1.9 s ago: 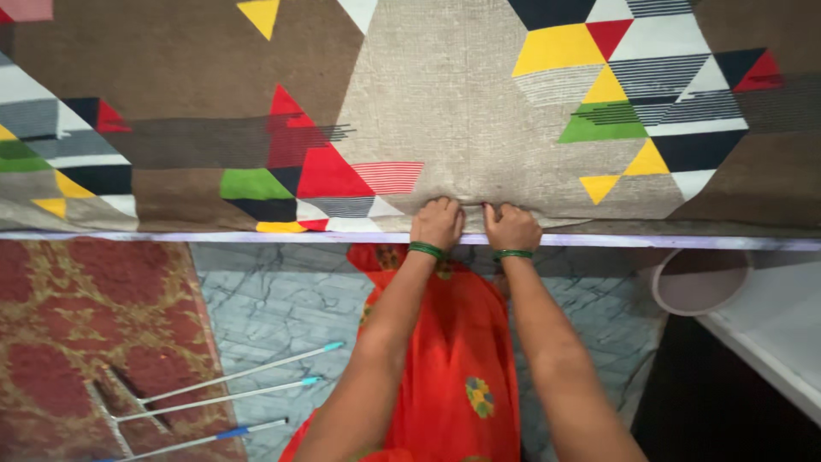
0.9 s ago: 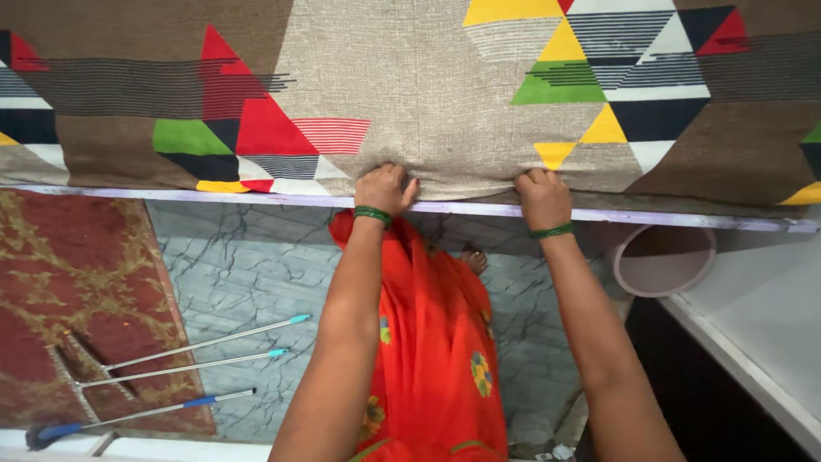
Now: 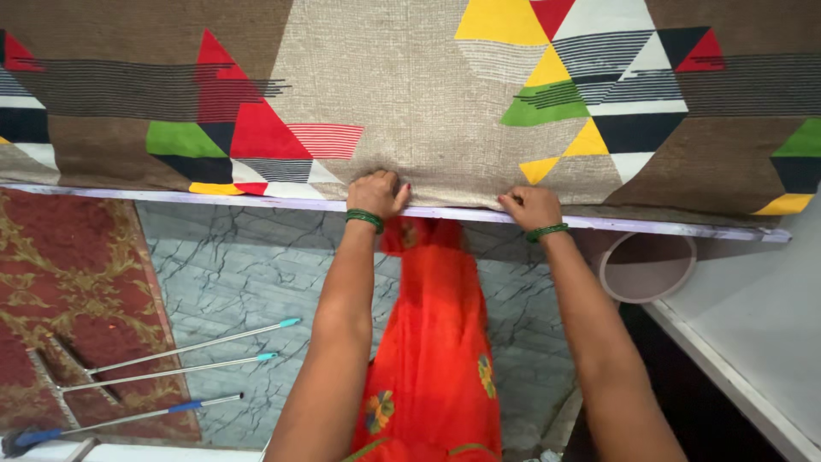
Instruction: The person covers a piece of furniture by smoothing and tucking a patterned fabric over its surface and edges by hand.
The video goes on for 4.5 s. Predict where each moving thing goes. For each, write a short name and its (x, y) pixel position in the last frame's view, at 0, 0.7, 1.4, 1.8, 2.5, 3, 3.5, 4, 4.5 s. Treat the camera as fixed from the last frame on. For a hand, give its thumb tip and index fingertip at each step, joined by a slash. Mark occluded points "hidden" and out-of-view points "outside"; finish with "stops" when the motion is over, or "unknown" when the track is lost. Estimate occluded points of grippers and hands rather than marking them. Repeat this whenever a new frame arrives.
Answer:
left hand: (407, 186)/(391, 186) (404, 185)/(391, 187) (441, 193)/(430, 194) (500, 188)/(491, 190) stops
right hand: (500, 198)/(508, 201) (502, 191)/(514, 199) (502, 191)/(515, 199) (507, 192)/(515, 201) (596, 188)/(597, 184) (603, 196)/(614, 198) (609, 231)/(628, 227) (590, 235)/(606, 220) (657, 197)/(664, 203)

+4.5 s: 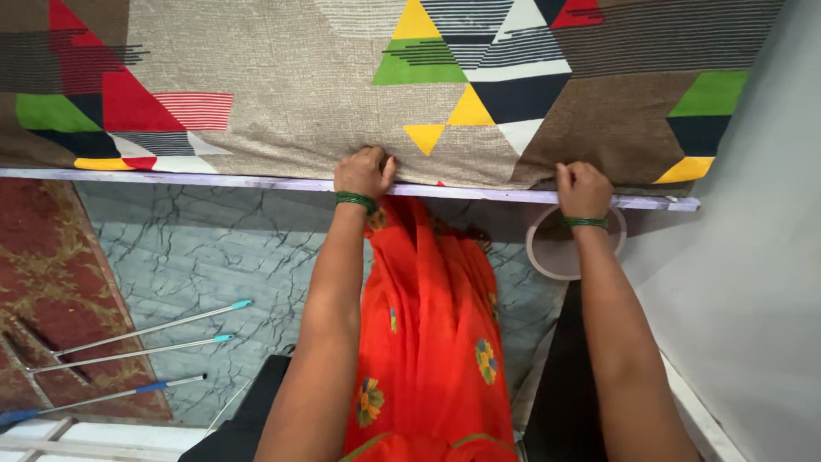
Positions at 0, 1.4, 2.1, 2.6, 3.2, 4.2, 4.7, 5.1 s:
left hand: (393, 160)/(380, 163) (507, 174)/(492, 172) stops
right hand: (554, 165)/(563, 171) (565, 165)/(570, 172) (608, 174)/(613, 172) (608, 183)/(643, 186) (584, 192)/(586, 186) (687, 184)/(685, 176) (679, 181)/(700, 184) (661, 185)/(678, 181)

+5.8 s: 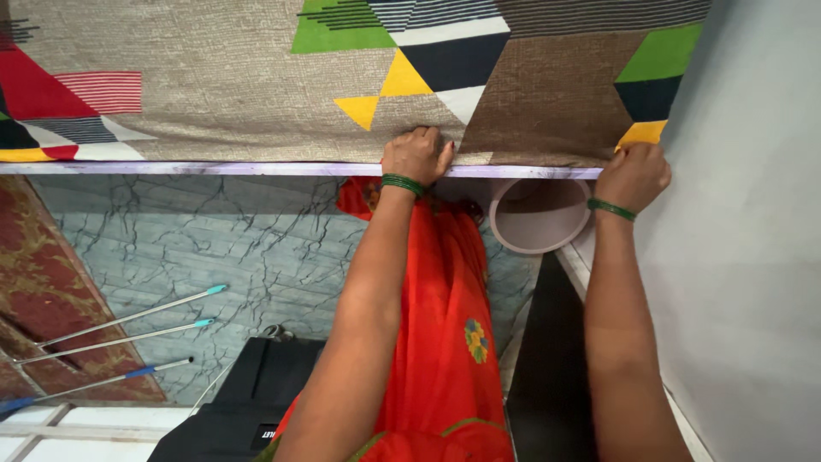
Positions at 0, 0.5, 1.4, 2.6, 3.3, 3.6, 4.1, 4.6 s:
left hand: (450, 145)/(433, 143) (449, 145)/(433, 143) (449, 146)/(431, 146) (449, 146)/(431, 147) (447, 148)/(434, 147) (388, 178)/(380, 168) (384, 177)/(373, 163) (359, 160)/(353, 157)
right hand: (619, 152)/(626, 151) (635, 149)/(640, 146) (574, 131)/(640, 106) (491, 173)/(504, 157) (465, 181)/(474, 164) (464, 182)/(474, 163) (416, 190)/(417, 166) (400, 182)/(397, 165)

